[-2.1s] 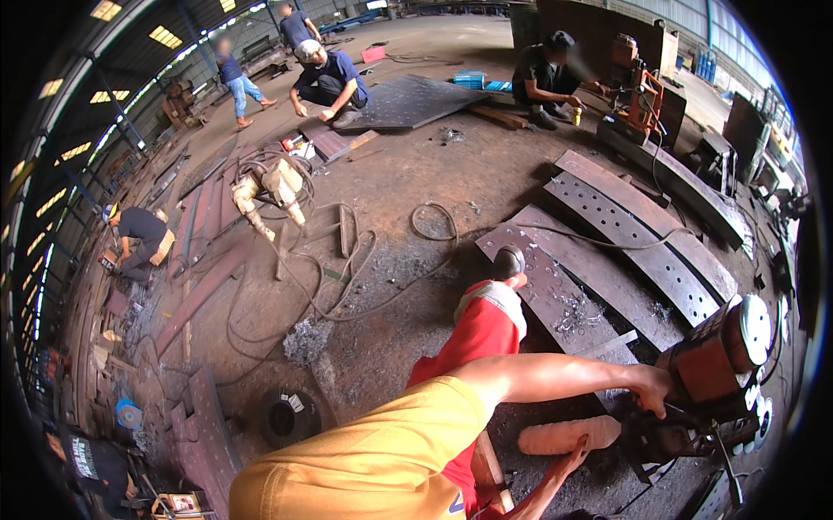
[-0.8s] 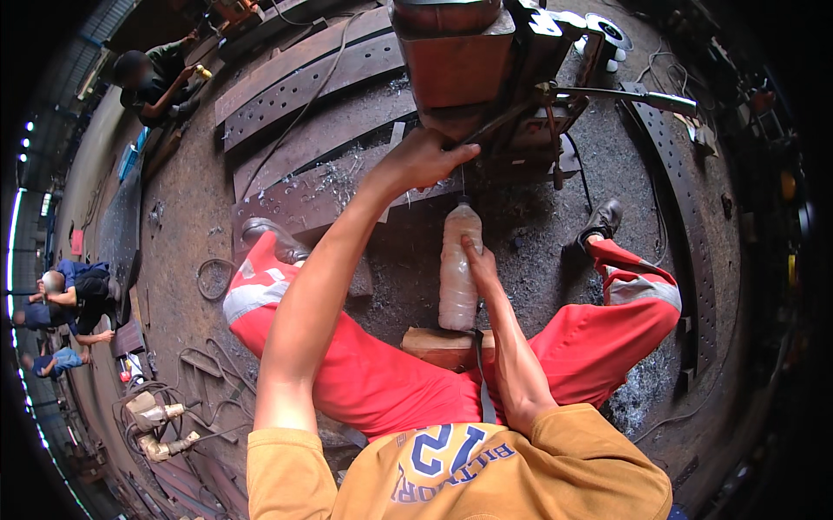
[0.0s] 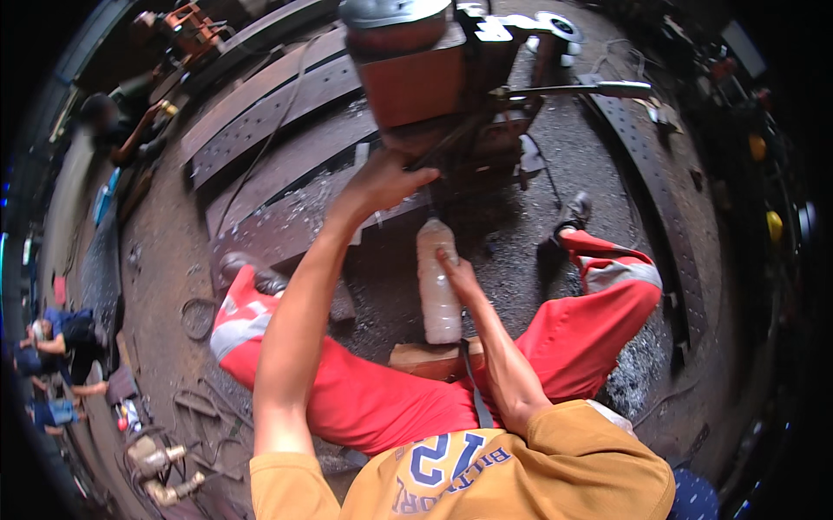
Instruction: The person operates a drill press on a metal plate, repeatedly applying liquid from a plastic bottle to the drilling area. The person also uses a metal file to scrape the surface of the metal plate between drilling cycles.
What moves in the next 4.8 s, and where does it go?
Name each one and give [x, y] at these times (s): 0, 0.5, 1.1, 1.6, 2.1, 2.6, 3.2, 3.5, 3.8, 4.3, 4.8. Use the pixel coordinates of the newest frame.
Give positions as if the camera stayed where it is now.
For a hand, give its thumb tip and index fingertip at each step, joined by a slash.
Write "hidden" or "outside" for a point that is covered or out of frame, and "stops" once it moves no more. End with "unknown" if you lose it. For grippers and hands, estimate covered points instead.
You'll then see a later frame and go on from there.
translucent plastic squeeze bottle: [439, 281] [436, 282] [416, 263] [421, 268] [427, 271] stops
drill press metal feed handle: [498, 97] [496, 98] [429, 155] [436, 146] [481, 109] [492, 102] [490, 102] [487, 100] [488, 99] [491, 98] [496, 101]
left hand: [442, 172]/[423, 164] [434, 174]/[411, 182] [423, 173]/[397, 182] [420, 172]/[395, 186] [434, 174]/[405, 186] [426, 174]/[401, 191] [421, 168]/[402, 190] [407, 187]/[378, 198] [408, 196]/[379, 203] [411, 200]/[386, 195] [419, 196]/[397, 191]
right hand: [439, 251]/[435, 259] [435, 251]/[430, 259] [412, 284]/[421, 249] [414, 288]/[425, 254] [429, 296]/[432, 257] [468, 270]/[457, 235] [540, 165]/[539, 146] [537, 149]/[534, 131] [550, 151]/[547, 131] [547, 153]/[544, 134] [558, 158]/[553, 138]

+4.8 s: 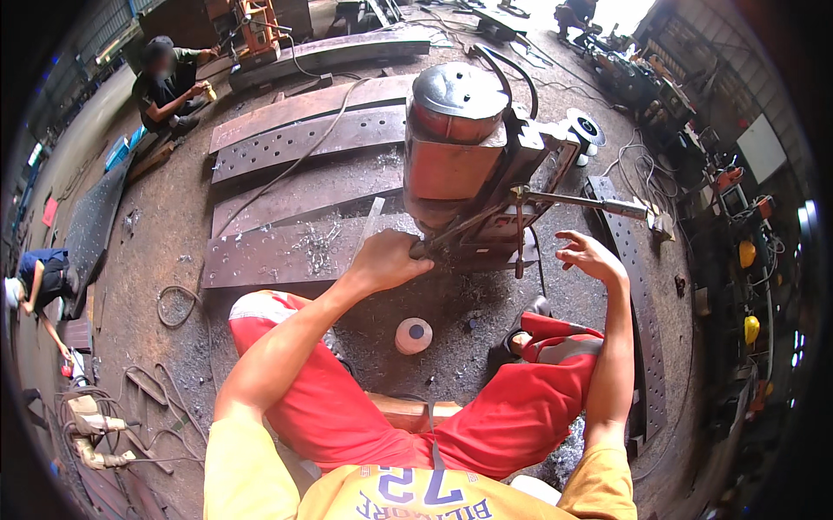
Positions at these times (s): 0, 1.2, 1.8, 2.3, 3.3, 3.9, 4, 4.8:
right hand: [556, 256]/[556, 237] [554, 255]/[552, 236] [551, 255]/[547, 236] [549, 254]/[546, 235] [550, 254]/[547, 233] [551, 255]/[547, 234] [551, 255]/[546, 234] [411, 355]/[421, 310]

